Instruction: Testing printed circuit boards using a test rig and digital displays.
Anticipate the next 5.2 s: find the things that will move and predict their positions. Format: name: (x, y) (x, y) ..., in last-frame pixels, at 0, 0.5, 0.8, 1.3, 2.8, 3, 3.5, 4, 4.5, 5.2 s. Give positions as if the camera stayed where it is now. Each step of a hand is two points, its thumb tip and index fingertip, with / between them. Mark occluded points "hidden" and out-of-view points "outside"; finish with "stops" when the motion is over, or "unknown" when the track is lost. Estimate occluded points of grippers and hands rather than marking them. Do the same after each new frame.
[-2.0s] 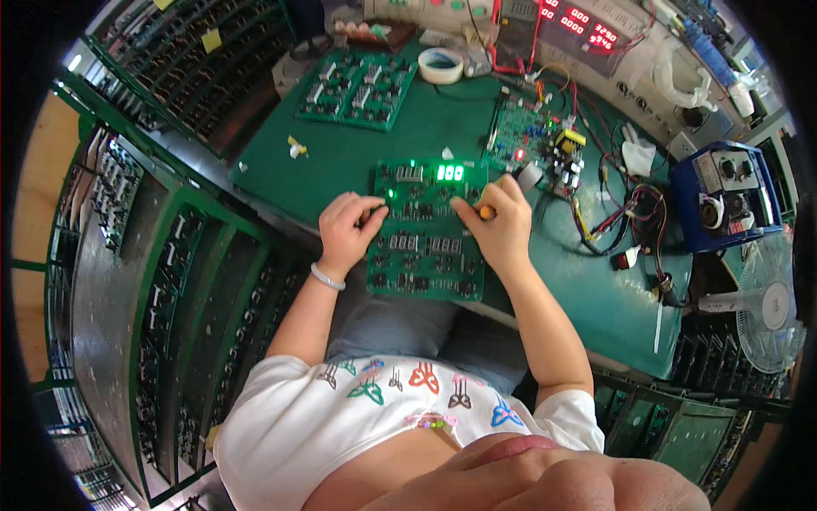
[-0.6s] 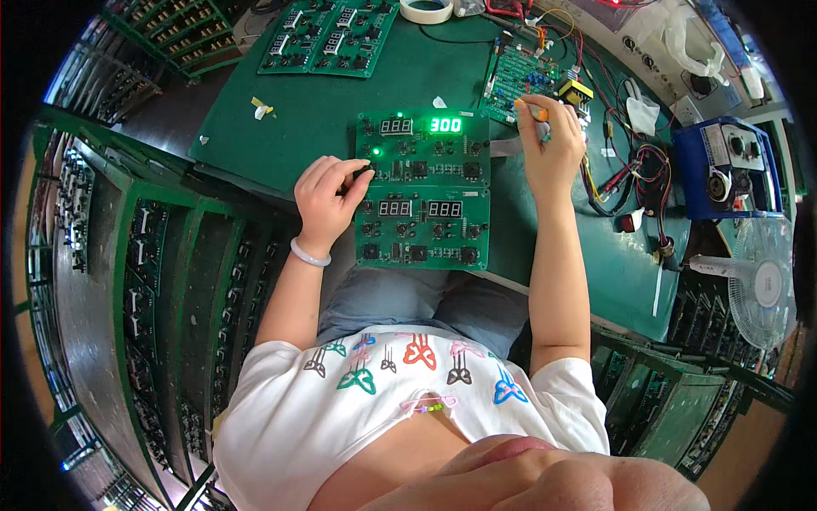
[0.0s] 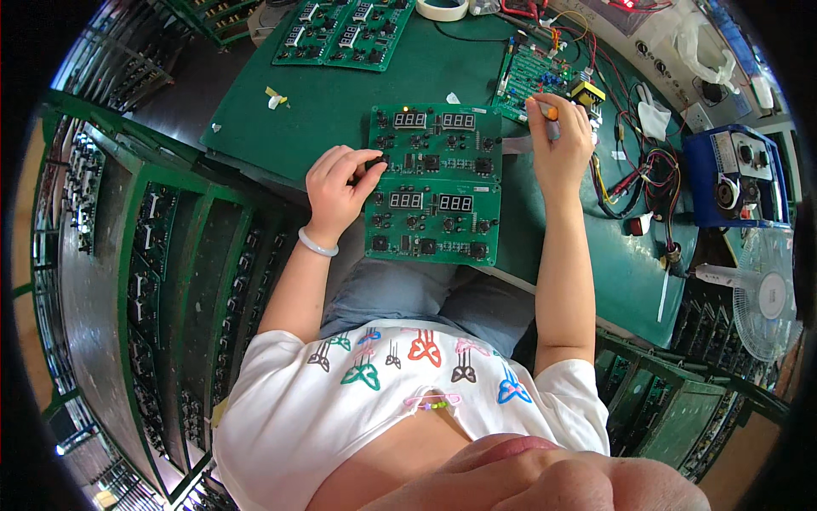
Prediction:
orange-handled screwdriver: (550, 112) (532, 137) (509, 140) (504, 133) hidden hidden hidden hidden hidden hidden
left hand: (382, 165)/(377, 155) (371, 128)/(364, 101) (378, 125)/(373, 97) (382, 110)/(368, 90) (337, 122)/(340, 113) (341, 122)/(342, 114) (348, 125)/(351, 121) (348, 127)/(353, 125) (342, 128)/(347, 127) (355, 132)/(359, 127)
right hand: (533, 103)/(543, 102) (519, 135)/(514, 132) (492, 144)/(496, 136) (469, 137)/(502, 125) (706, 160)/(712, 154) (710, 164)/(712, 152) (709, 164)/(710, 157) (712, 168)/(712, 163) (732, 141)/(737, 155) (751, 142)/(752, 138)

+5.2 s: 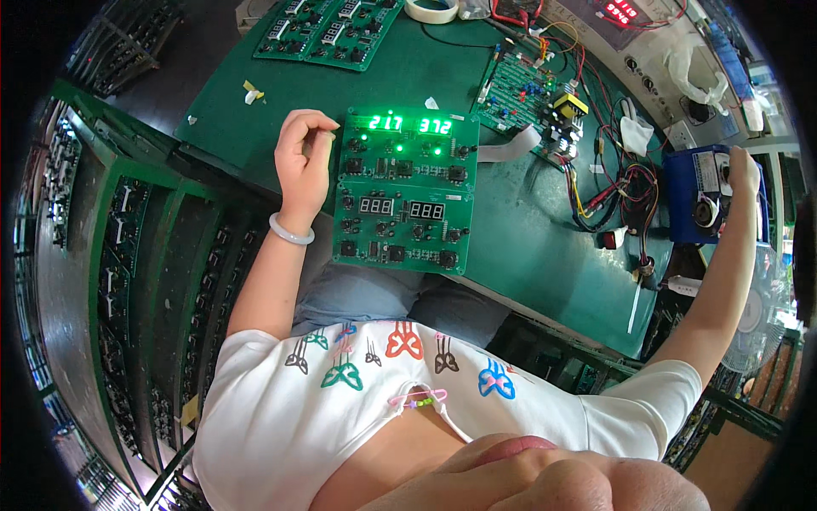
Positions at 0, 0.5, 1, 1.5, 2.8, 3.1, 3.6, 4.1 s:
left hand: (327, 133)/(331, 129) (328, 133)/(333, 130) (329, 132)/(333, 128) (325, 134)/(329, 131) (324, 130)/(329, 108) (339, 123)/(342, 103) (351, 108)/(341, 94) (355, 116)/(344, 101)
right hand: (733, 160)/(735, 156) (728, 159)/(729, 158) (730, 158)/(740, 165) (746, 166)/(753, 176) (745, 161)/(753, 174) (750, 171)/(758, 181) (505, 147)/(513, 135) (458, 148)/(464, 146)

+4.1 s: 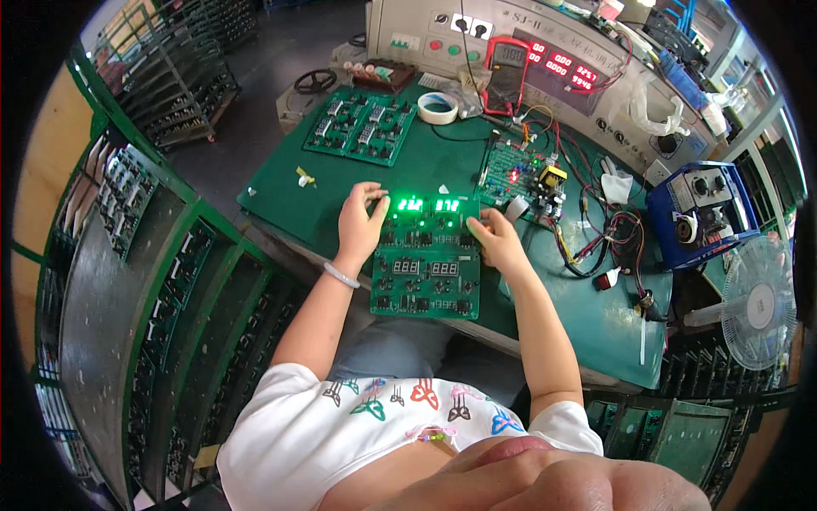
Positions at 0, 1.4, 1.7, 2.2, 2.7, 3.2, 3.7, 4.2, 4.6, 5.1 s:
green dual display circuit board: (426, 254) (428, 254) (426, 254) (429, 249) (446, 262) (452, 277) (416, 247) (178, 254) (66, 310) (68, 271)
gray ribbon cable: (516, 210) (516, 210) (516, 210) (516, 210) (520, 217) (512, 223) (496, 226) stops
left hand: (388, 200)/(379, 187) (378, 196)/(379, 187) (362, 202)/(365, 190) (443, 318)/(455, 270) (444, 340)/(452, 283) (431, 336)/(446, 286) (409, 327)/(432, 276) (245, 301)/(216, 243) (124, 285)/(88, 238) (88, 283)/(67, 252)
right hand: (470, 223)/(474, 222) (468, 222)/(473, 222) (563, 246)/(570, 243) (604, 273)/(610, 268) (482, 230)/(483, 234) (474, 231)/(473, 244) (496, 250)/(511, 256) (502, 257)/(512, 259) (510, 245)/(518, 245) (514, 248)/(520, 247)

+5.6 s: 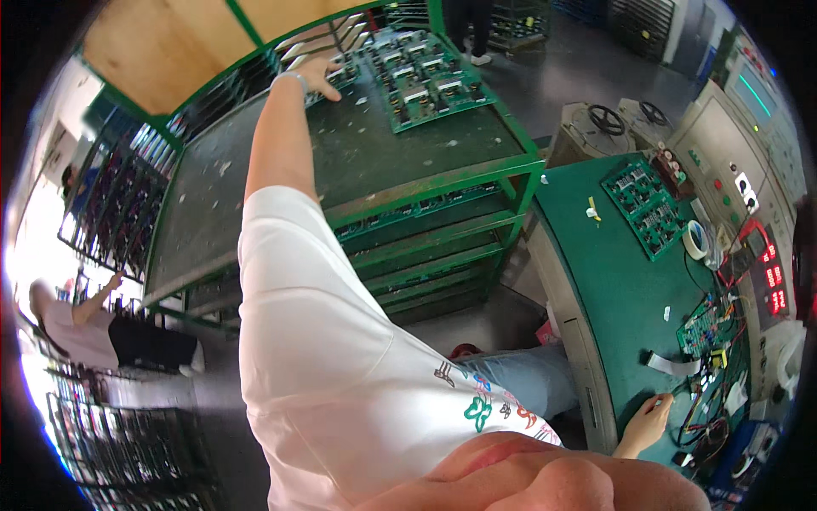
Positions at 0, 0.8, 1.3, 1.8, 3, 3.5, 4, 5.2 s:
green dual display circuit board: (329, 77) (375, 73) stops
green dual display circuit board: (646, 207) (646, 207) (646, 204) (636, 198) (610, 311) (604, 349) stops
orange-handled screwdriver: hidden hidden hidden hidden (676, 351) hidden hidden (645, 394)
left hand: (334, 101)/(340, 67) (423, 34)/(429, 10) (635, 238)/(641, 195) (643, 241)/(643, 187) (552, 254)/(599, 275) (581, 281)/(581, 275) (628, 303)/(630, 274) (621, 297)/(622, 284)
right hand: (658, 398)/(661, 400) (662, 377)/(669, 376) (649, 333)/(654, 339) (639, 332)/(646, 337) (665, 343)/(669, 339) (654, 361)/(661, 365) (656, 363)/(665, 361) (638, 375)/(653, 372)

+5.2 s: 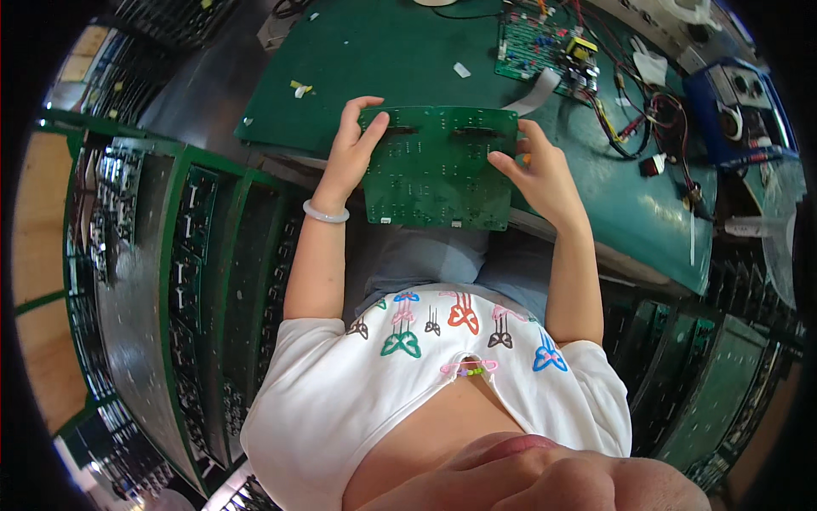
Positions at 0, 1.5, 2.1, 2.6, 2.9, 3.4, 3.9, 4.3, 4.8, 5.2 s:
green dual display circuit board: (440, 167) (464, 62) (491, 63) (496, 62) (500, 62) (498, 61) (496, 60) (497, 65) (500, 71) (503, 69)
orange-handled screwdriver: (526, 157) (530, 106) (522, 101) (518, 102) (521, 103) (517, 102) (514, 101) (522, 93) (532, 98) (534, 99)
gray ribbon cable: (536, 95) (571, 82) (574, 84) (570, 84) (572, 84) (570, 83) (566, 83) (573, 79) stops
left hand: (388, 116)/(383, 103) (493, 117)/(487, 92) (504, 126)/(482, 89) (513, 129)/(490, 88) (510, 132)/(492, 85) (509, 132)/(489, 86) (507, 133)/(488, 88) (506, 143)/(483, 93) (517, 146)/(500, 98) (518, 146)/(501, 98)
right hand: (492, 153)/(513, 130) (499, 109)/(497, 83) (502, 106)/(501, 84) (498, 107)/(498, 86) (497, 107)/(500, 85) (494, 106)/(496, 85) (494, 106)/(492, 87) (492, 110)/(486, 88) (499, 91)/(513, 95) (501, 92)/(519, 97)

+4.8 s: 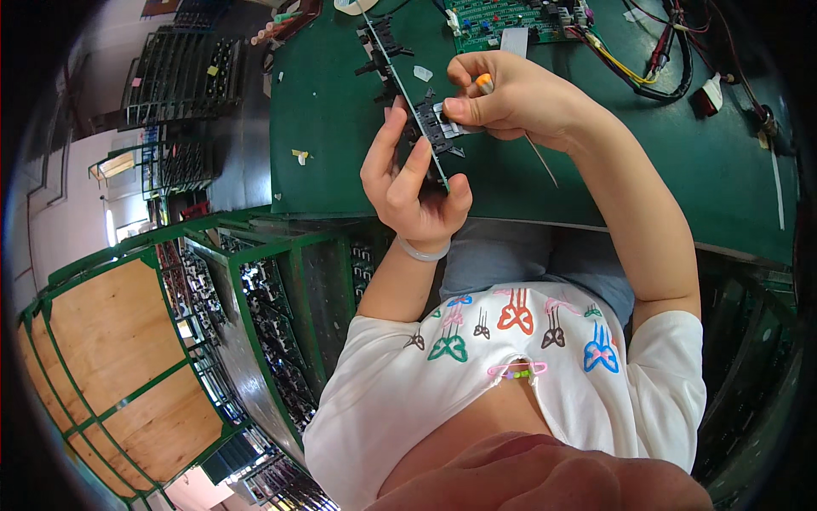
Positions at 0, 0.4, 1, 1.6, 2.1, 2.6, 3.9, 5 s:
green dual display circuit board: (405, 100) (408, 94) (409, 91) (409, 93) (424, 87) (372, 103) (390, 129) (404, 125)
orange-handled screwdriver: (488, 87) (490, 87) (489, 87) (486, 87) (500, 79) (619, 69) (490, 124) (505, 135)
gray ribbon cable: (513, 45) (515, 43) (518, 42) (514, 43) (515, 37) (470, 83) stops
left hand: (473, 179)/(419, 136) (476, 177)/(423, 134) (475, 177)/(422, 134) (474, 178)/(424, 134) (495, 156)/(451, 124) (406, 158)/(428, 113) (391, 184)/(382, 177) (408, 196)/(390, 183)
right hand: (435, 108)/(465, 93) (438, 108)/(473, 94) (440, 111)/(469, 95) (437, 110)/(464, 96) (451, 109)/(461, 84) (586, 54)/(598, 48) (460, 132)/(459, 121) (474, 132)/(474, 126)

